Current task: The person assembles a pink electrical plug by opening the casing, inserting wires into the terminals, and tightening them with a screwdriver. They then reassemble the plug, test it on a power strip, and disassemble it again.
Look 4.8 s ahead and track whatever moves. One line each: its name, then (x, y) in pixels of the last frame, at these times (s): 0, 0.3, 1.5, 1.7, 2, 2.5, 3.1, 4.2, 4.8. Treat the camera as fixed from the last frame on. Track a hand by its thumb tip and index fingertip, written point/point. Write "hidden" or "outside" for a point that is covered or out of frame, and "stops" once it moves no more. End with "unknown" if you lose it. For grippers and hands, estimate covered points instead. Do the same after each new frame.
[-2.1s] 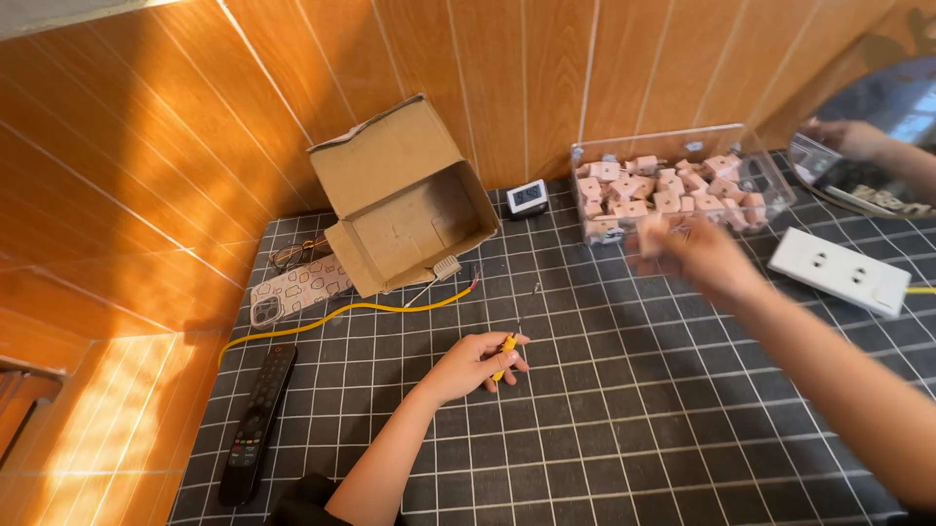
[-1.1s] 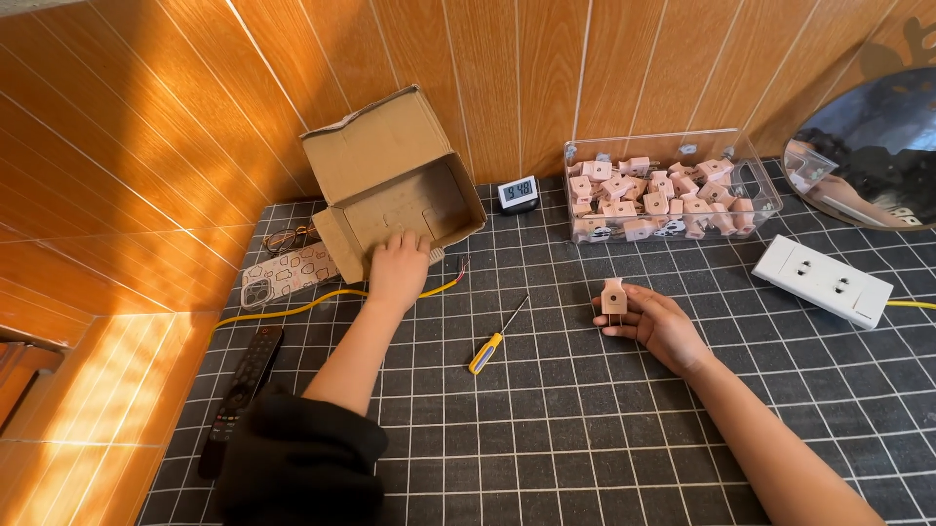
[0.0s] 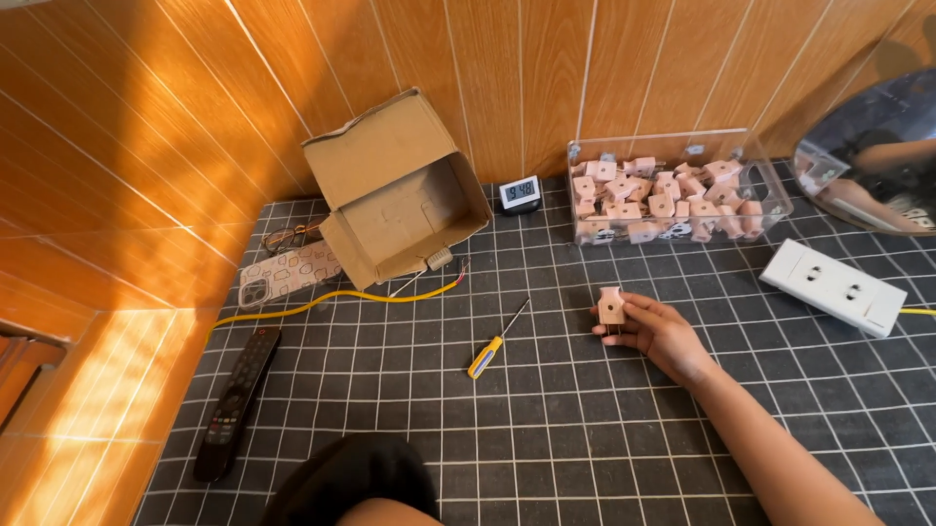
yellow-handled screwdriver: (494, 345) (494, 345) (516, 307) (534, 322) (539, 316) (539, 312) (539, 321) (528, 318) (529, 317)
right hand: (626, 305)/(605, 296) (624, 301)/(602, 291) (628, 302)/(599, 289) (626, 302)/(597, 290) (622, 306)/(591, 296) (622, 298)/(606, 286) (617, 304)/(615, 283) (609, 307)/(606, 288) (607, 311)/(605, 292)

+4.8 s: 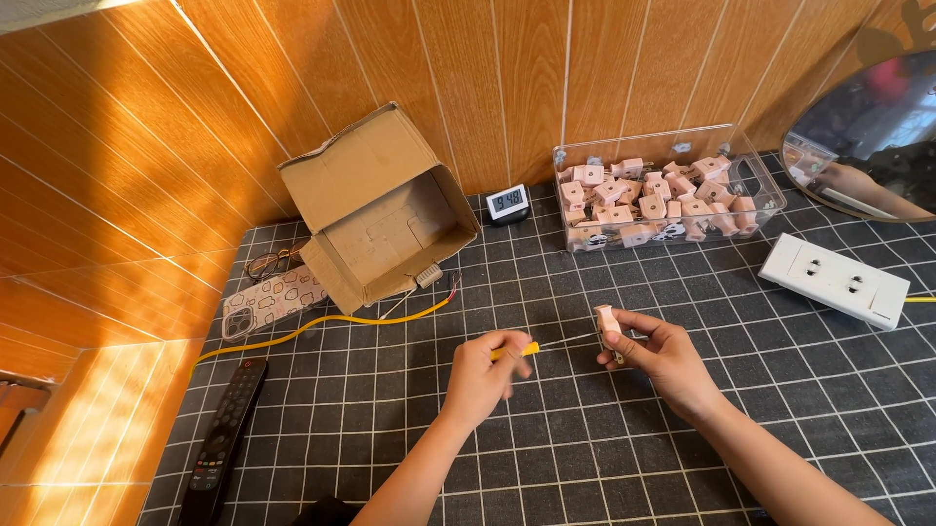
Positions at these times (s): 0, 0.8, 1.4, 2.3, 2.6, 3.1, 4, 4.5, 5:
pink plug body: (607, 324) (611, 324) (611, 326) (606, 325) (612, 327) (614, 329) (642, 310) (666, 313) (666, 313)
right hand: (609, 335)/(605, 313) (612, 334)/(606, 314) (606, 335)/(604, 315) (604, 333)/(601, 318) (612, 333)/(610, 318) (612, 342)/(606, 320) (638, 325)/(642, 300) (648, 355)/(637, 356) (645, 351)/(614, 333)

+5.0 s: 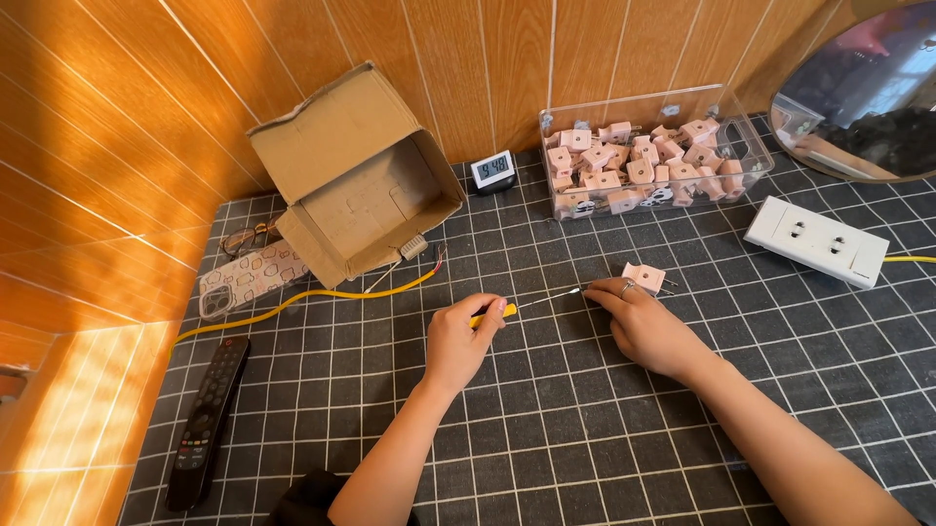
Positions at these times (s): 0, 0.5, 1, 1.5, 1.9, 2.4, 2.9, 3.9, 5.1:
yellow-handled screwdriver: (507, 310) (507, 308) (504, 308) (494, 301) (505, 296) (517, 313) (513, 310) (531, 327) (517, 326)
pink plug body: (643, 276) (643, 276) (643, 276) (639, 275) (589, 321) (587, 341) (587, 341) (597, 307) (655, 279)
pink plug cover half: hidden hidden hidden hidden hidden (607, 301) (649, 281) (656, 275) (688, 264)
metal plug prong: hidden hidden hidden hidden hidden (612, 344) (612, 344) (623, 300) (584, 312)
metal plug prong: hidden hidden hidden hidden hidden (610, 356) (610, 356) (623, 315) (577, 335)
small metal screw: (575, 291) (576, 286) (575, 285) (593, 268) stops
left hand: (500, 300)/(506, 302) (498, 299)/(505, 300) (497, 299)/(504, 301) (483, 291)/(492, 294) (504, 304)/(510, 288) (525, 316)/(528, 307) (520, 315)/(524, 305) (536, 330)/(541, 319) (523, 327)/(525, 318)
right hand: (623, 316)/(593, 299) (589, 331)/(582, 305) (560, 353)/(559, 299) (635, 291)/(634, 259) (592, 338)/(590, 310) (605, 317)/(606, 297) (638, 289)/(648, 265) (605, 331)/(606, 294) (680, 257)/(692, 249)

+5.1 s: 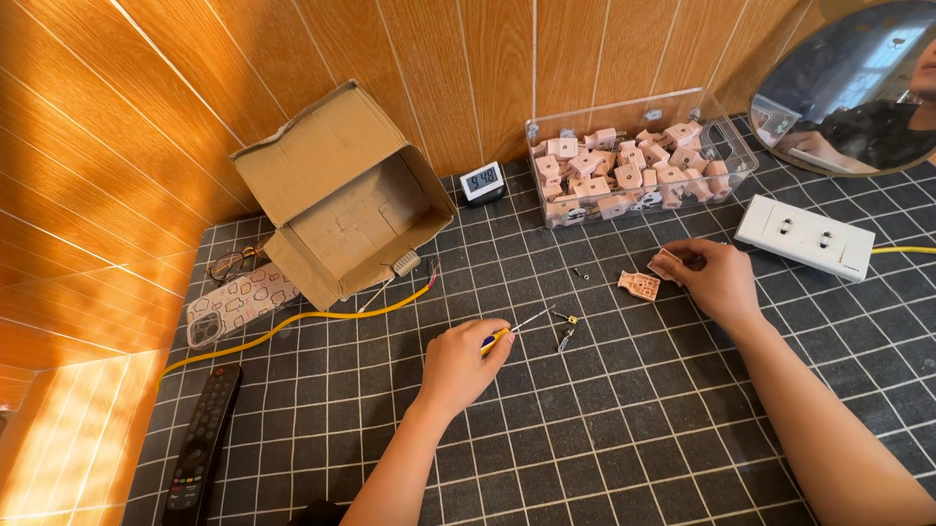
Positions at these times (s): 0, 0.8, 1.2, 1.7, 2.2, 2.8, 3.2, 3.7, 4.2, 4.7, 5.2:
metal plug prong: (566, 317) (583, 320) (589, 313) (603, 296) (598, 301) (597, 305) (598, 307) (599, 309) (596, 308) stops
right hand: (657, 258)/(668, 250) (596, 334)/(591, 323) (596, 316)/(595, 311) (606, 295)/(596, 285) (605, 301)/(591, 293) (602, 298)/(592, 293) (607, 299)/(595, 288) (603, 301)/(592, 301) (594, 306)/(589, 308) stops

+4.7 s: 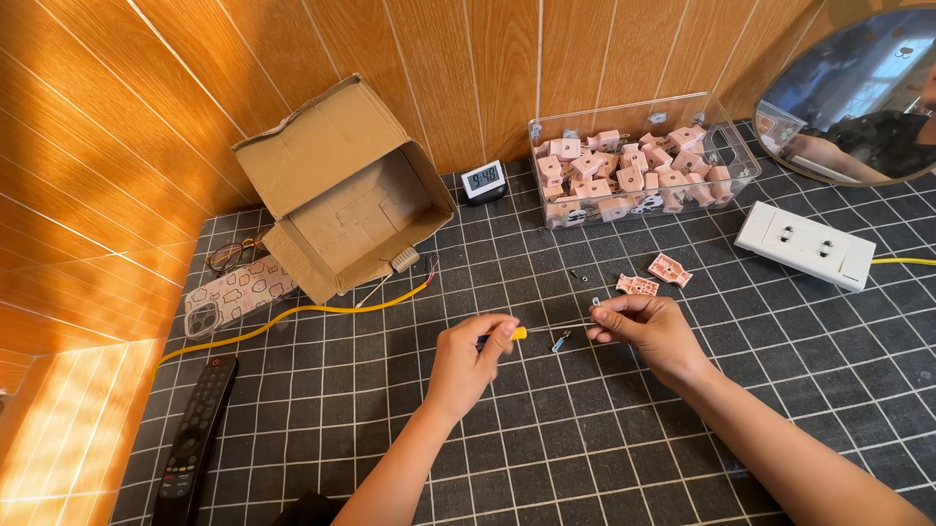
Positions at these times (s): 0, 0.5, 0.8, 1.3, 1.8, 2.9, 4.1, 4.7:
yellow-handled screwdriver: (519, 333) (521, 338) (520, 334) (523, 342) (500, 328) (507, 331) (517, 339) (511, 337)
metal plug prong: (597, 310) (600, 307) (600, 309) (603, 312) (592, 326) (588, 333) stops
metal plug prong: (560, 342) (560, 342) (560, 342) (560, 342) (560, 342) (589, 322) (605, 303) (598, 310)
left hand: (508, 327)/(518, 326) (512, 329)/(520, 329) (515, 331)/(522, 321) (514, 329)/(524, 335) (486, 313)/(501, 322) (493, 319)/(507, 315) (519, 345)/(521, 330) (511, 339)/(518, 332)
right hand: (594, 312)/(592, 311) (598, 308)/(595, 306) (598, 308)/(595, 307) (601, 311)/(597, 311) (600, 331)/(597, 324) (592, 331)/(591, 328) (602, 304)/(596, 304) (599, 312)/(590, 310)

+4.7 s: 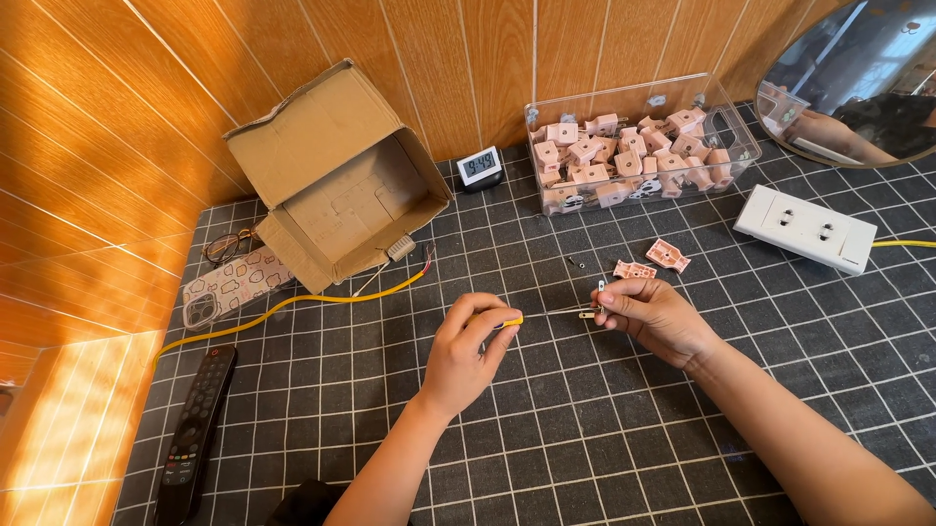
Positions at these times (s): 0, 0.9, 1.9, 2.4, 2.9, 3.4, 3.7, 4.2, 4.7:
yellow-handled screwdriver: (513, 320) (515, 323) (516, 325) (510, 323) (496, 308) stops
yellow electrical cable: (295, 298) (295, 298) (295, 298) (295, 298) (295, 298) (295, 298) (311, 302) (335, 314) (369, 329)
left hand: (513, 321)/(520, 315) (514, 325)/(519, 312) (506, 315)/(517, 316) (508, 318)/(510, 308) (492, 303)/(495, 299) (468, 297)/(464, 289) (429, 299)/(431, 281) (478, 299)/(489, 283) (542, 332)/(555, 315)

